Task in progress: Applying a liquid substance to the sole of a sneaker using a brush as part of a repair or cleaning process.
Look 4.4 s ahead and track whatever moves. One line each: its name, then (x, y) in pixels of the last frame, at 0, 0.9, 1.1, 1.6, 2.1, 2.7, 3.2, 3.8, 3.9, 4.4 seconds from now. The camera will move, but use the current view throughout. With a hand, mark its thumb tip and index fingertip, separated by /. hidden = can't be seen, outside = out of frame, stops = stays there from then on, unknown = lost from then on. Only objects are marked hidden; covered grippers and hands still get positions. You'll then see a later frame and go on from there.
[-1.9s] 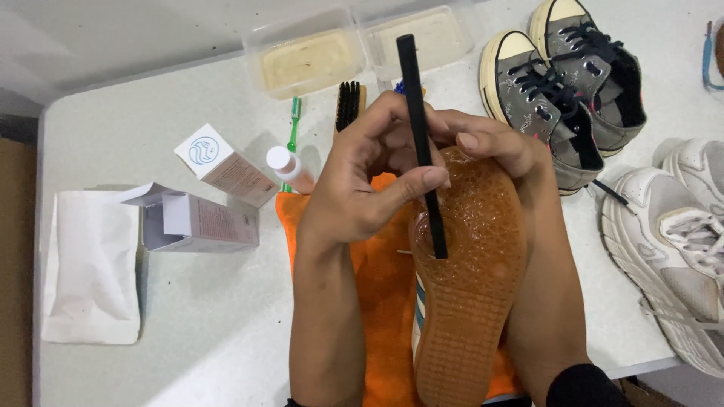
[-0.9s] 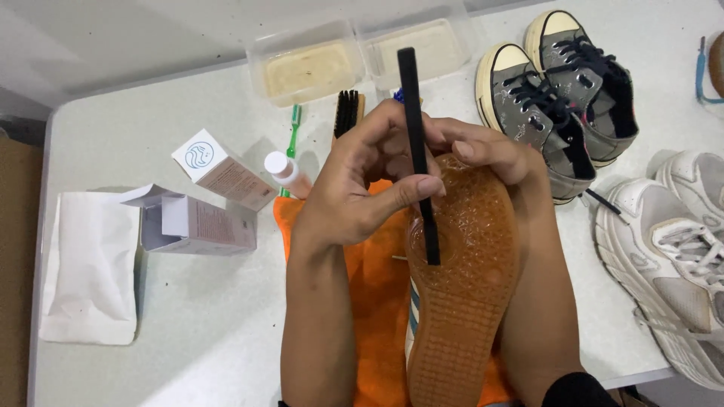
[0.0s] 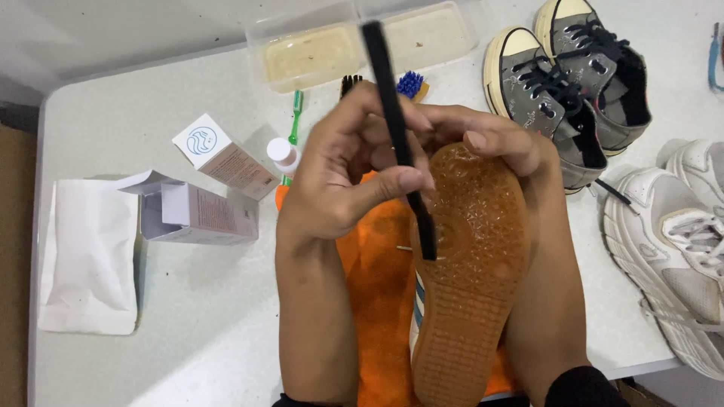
long thin black brush: (400, 141) (407, 132) (415, 144) (420, 142) (399, 140) (416, 151) (432, 142) (402, 138) (408, 138) (393, 131)
striped sneaker with brown gum sole: (466, 278) (461, 275) (466, 276) (463, 276) (465, 276) (464, 275) (450, 261) (445, 265) (445, 265) (452, 282)
left hand: (423, 173)/(420, 130) (437, 165)/(425, 120) (435, 175)/(433, 135) (440, 172)/(435, 131) (425, 172)/(417, 130) (438, 177)/(433, 139) (448, 165)/(449, 135) (424, 158)/(411, 134) (426, 157)/(417, 132) (414, 156)/(412, 103)
right hand: (471, 143)/(395, 129) (461, 137)/(398, 122) (472, 140)/(430, 144) (463, 137)/(437, 143) (470, 135)/(395, 117) (467, 134)/(435, 138) (439, 117)/(406, 125) (428, 116)/(413, 139) (422, 113)/(420, 130) (440, 155)/(372, 139)

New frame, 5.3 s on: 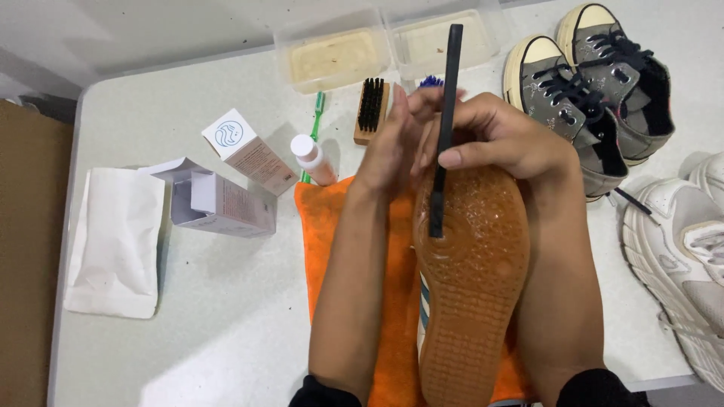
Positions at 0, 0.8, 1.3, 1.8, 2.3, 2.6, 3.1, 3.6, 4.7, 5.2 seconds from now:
long thin black brush: (446, 131) (481, 110) (421, 142) (460, 104) (438, 138) (448, 132) (449, 109) (491, 110) (501, 127) (499, 112)
striped sneaker with brown gum sole: (469, 283) (466, 276) (479, 277) (472, 273) (472, 274) (470, 271) (468, 270) (465, 267) (463, 268) (465, 257)
left hand: (397, 87)/(458, 92) (419, 200)/(445, 164) (393, 222)/(426, 187) (381, 227)/(422, 194) (375, 227)/(425, 195) (403, 191)/(468, 153) (395, 183)/(481, 139) (394, 178)/(484, 150) (430, 179)/(486, 177) (405, 195)/(452, 196)
right hand: (442, 163)/(423, 167) (468, 115)/(448, 103) (408, 148)/(411, 59) (441, 104)/(487, 24) (421, 129)/(446, 64) (433, 135)/(461, 51) (428, 99)/(472, 46) (477, 102)/(548, 15) (488, 123)/(539, 27) (491, 91)/(540, 30)

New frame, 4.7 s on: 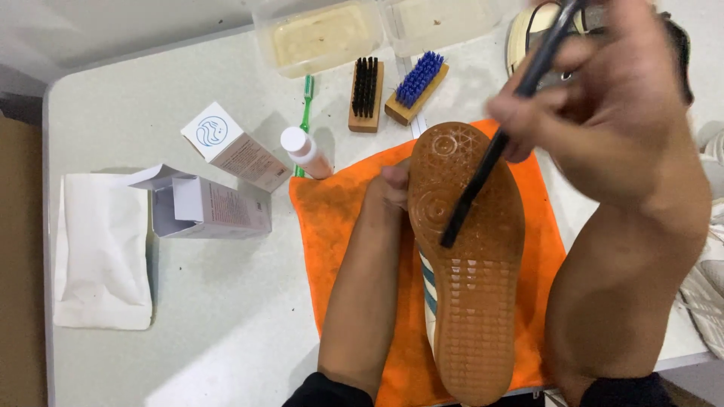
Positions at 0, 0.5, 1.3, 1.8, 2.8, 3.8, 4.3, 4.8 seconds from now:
long thin black brush: (511, 115) (507, 98) (491, 114) (525, 88) (483, 95) (491, 104) (477, 115) (498, 88)
striped sneaker with brown gum sole: (469, 262) (468, 246) (461, 246) (468, 248) stops
left hand: (430, 171)/(489, 163) (404, 185)/(452, 182) (375, 178)/(426, 179) (400, 135)/(466, 143) (401, 131)/(493, 113) (405, 134)/(480, 135) (399, 130)/(488, 127) (403, 132)/(467, 141)
right hand: (497, 112)/outside (498, 74)/(554, 0) (478, 99)/(510, 24) (513, 65)/(559, 6) (473, 72)/(508, 19) (479, 84)/(510, 13) (457, 100)/(477, 18) (491, 59)/outside

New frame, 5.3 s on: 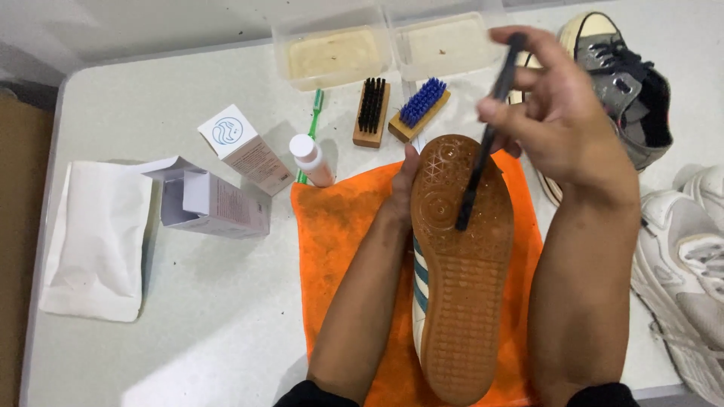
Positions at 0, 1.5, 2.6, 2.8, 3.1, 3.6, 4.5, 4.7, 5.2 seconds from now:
long thin black brush: (490, 132) (477, 126) (510, 95) (510, 92) (502, 99) (497, 113) (528, 108) (541, 109) (520, 108)
left hand: (409, 148)/(467, 154) (414, 145)/(478, 153) (406, 148)/(470, 159) (405, 148)/(469, 159) (402, 143)/(462, 153) (374, 179)/(424, 188) (367, 180)/(417, 192) (367, 180)/(416, 192) (362, 179)/(411, 193)
right hand: (480, 108)/(491, 42) (466, 105)/(487, 44) (510, 61)/(554, 18) (513, 57)/(551, 15) (504, 64)/(537, 22) (495, 81)/(530, 45) (531, 77)/(570, 39) (548, 76)/(588, 39) (523, 78)/(557, 30)

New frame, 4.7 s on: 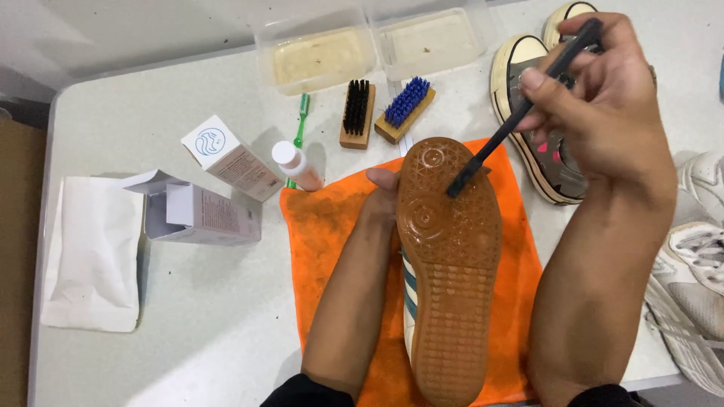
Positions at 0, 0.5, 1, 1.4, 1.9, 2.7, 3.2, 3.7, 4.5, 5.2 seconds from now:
long thin black brush: (523, 109) (502, 108) (457, 142) (472, 130) (478, 125) (475, 111) (458, 131) (444, 158) (441, 131) (439, 172)
left hand: (357, 183)/(407, 194) (352, 183)/(402, 195) (389, 153)/(466, 173) (378, 153)/(458, 174) (379, 156)/(457, 162) (365, 184)/(416, 183) (379, 170)/(442, 163) (389, 153)/(456, 139) (386, 152)/(450, 153) (385, 150)/(457, 148)
right hand: (527, 75)/(566, 36) (502, 78)/(534, 28) (451, 116)/(453, 50) (461, 107)/(481, 40) (469, 104)/(486, 44) (469, 82)/(498, 25) (448, 107)/(465, 41) (430, 139)/(429, 71) (434, 105)/(449, 45) (420, 156)/(414, 88)

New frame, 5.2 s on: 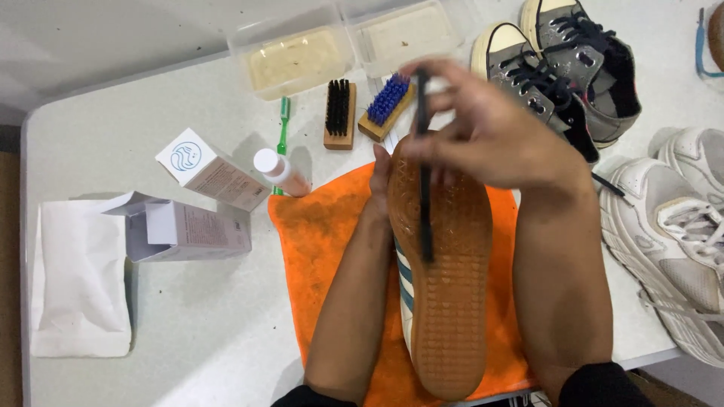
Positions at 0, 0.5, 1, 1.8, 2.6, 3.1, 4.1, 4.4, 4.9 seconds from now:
long thin black brush: (425, 165) (422, 154) (412, 181) (423, 131) (440, 112) (437, 132) (429, 163) (432, 130) (434, 119)
left hand: (370, 146)/(442, 139) (378, 144)/(444, 128) (374, 150)/(427, 165) (380, 146)/(453, 142) (382, 149)/(453, 131) (373, 145)/(453, 150) (384, 143)/(453, 154) (378, 146)/(453, 147) (378, 146)/(457, 143)
right hand: (405, 150)/(394, 81) (409, 139)/(405, 70) (394, 159)/(374, 98) (410, 107)/(422, 45) (432, 81)/(453, 26) (423, 110)/(435, 48) (411, 146)/(413, 85) (418, 106)/(439, 43) (424, 89)/(443, 27)

